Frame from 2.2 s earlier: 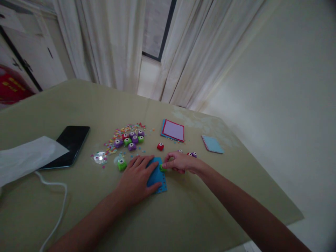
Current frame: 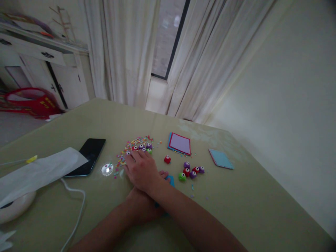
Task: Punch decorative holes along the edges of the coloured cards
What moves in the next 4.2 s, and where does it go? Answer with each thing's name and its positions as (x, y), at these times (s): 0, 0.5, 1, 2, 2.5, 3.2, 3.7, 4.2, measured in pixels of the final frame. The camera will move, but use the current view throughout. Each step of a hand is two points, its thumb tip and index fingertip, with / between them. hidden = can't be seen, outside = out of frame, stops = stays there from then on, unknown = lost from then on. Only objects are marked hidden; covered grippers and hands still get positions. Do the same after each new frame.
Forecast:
blue card: (168, 188) (165, 191) (162, 195) (163, 197) (161, 198) (161, 198) stops
purple craft punch: (129, 154) (136, 151) (174, 191) (176, 185) stops
left hand: (162, 201)/(172, 180) (163, 202)/(170, 180) (162, 198)/(165, 176) (162, 195)/(165, 175) (161, 190)/(161, 178) (161, 189)/(161, 178) (161, 191)/(162, 177) (163, 194)/(164, 177)
right hand: (125, 164)/(126, 159) (138, 154)/(135, 151) (176, 196)/(172, 187) (176, 189)/(176, 182) stops

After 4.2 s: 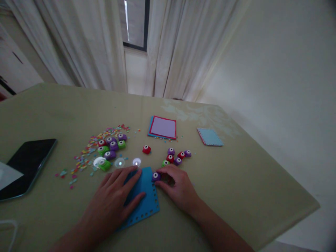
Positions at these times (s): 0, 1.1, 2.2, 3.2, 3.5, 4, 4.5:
right hand: (154, 183)/(155, 174) (157, 181)/(153, 172) (157, 181)/(153, 173) (153, 174)/(157, 173) stops

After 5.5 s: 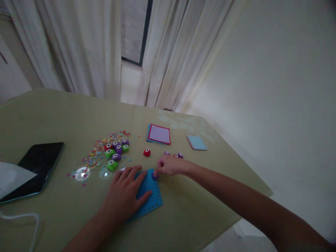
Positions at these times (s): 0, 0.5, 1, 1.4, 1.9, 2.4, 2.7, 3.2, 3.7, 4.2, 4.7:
blue card: (148, 193) (147, 193) (148, 192) (148, 194) (147, 194) (140, 200) (136, 199) (138, 194) stops
purple craft punch: (155, 175) (155, 174) (159, 167) (158, 166) (157, 164) stops
red craft punch: (108, 147) (108, 147) (108, 147) (108, 147) (105, 144) (158, 170) (160, 173) (161, 174) (157, 177) (156, 174) (155, 173)
left hand: (146, 188)/(147, 172) (147, 188)/(146, 173) (147, 189)/(147, 172) (147, 189)/(149, 172) (148, 193)/(150, 174) (140, 196)/(148, 178) (139, 195)/(144, 175) (139, 191)/(141, 171) (141, 189)/(142, 172) stops
right hand: (154, 175)/(163, 174) (156, 173)/(163, 172) (160, 169)/(162, 166) (129, 156)/(129, 153) (105, 148)/(105, 146) (156, 173)/(154, 164) (156, 177)/(154, 168) (153, 178)/(159, 175) (153, 186)/(155, 171) (154, 181)/(158, 174) (152, 181)/(157, 174)

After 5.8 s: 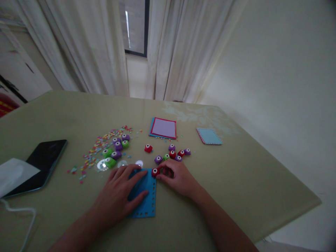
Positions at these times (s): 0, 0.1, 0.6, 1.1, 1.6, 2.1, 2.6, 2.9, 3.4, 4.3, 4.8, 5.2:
red craft punch: (155, 173) (156, 173) (155, 174) (155, 174) (153, 175) (154, 174) (163, 170) (169, 167) (178, 161) stops
purple craft punch: (116, 155) (116, 155) (116, 155) (116, 155) (116, 155) (116, 155) (116, 155) (116, 155) (116, 155) (120, 153) (156, 169) (160, 168)
right hand: (156, 177)/(157, 171) (156, 177)/(157, 171) (156, 174)/(158, 168) (153, 171)/(158, 169) (149, 171)/(158, 170) (152, 173)/(163, 169) (160, 166)/(170, 168) (142, 154)/(147, 154) (109, 141)/(111, 138) (121, 154)/(117, 154) (155, 167)/(155, 162) (159, 170)/(157, 164)

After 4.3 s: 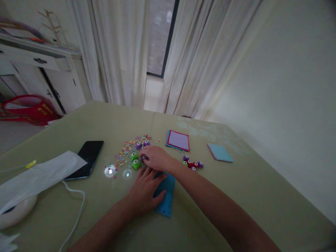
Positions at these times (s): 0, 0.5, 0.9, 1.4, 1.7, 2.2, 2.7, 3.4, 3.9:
blue card: (165, 195) (165, 198) (162, 196) (161, 183) (160, 184) (161, 181) (161, 179) stops
purple craft punch: (144, 157) (176, 175) (177, 176) (177, 179) (174, 179) (173, 182) (172, 186) stops
left hand: (163, 191)/(168, 177) (165, 194)/(166, 178) (157, 193)/(165, 178) (161, 194)/(163, 172) (162, 192)/(163, 173) (163, 191)/(162, 172) stops
right hand: (145, 159)/(141, 158) (175, 173)/(174, 169) (176, 177)/(174, 171) (177, 182)/(173, 175) (173, 183)/(171, 175) (173, 186)/(171, 178) (173, 190)/(170, 183) (172, 185)/(171, 178) (168, 186)/(172, 183)

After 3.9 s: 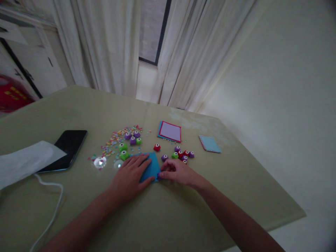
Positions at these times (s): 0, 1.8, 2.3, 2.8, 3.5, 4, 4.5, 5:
blue card: (151, 168) (151, 169) (152, 169) (149, 177) (151, 178) (150, 170) stops
purple craft punch: (160, 176) (178, 161) stops
green craft punch: (123, 147) (123, 147) (123, 147) (123, 147) (120, 146) (167, 163) (164, 169) (163, 170)
left hand: (152, 176)/(152, 161) (153, 177)/(153, 160) (153, 177)/(152, 160) (150, 175)/(153, 162) (151, 185)/(157, 165) stops

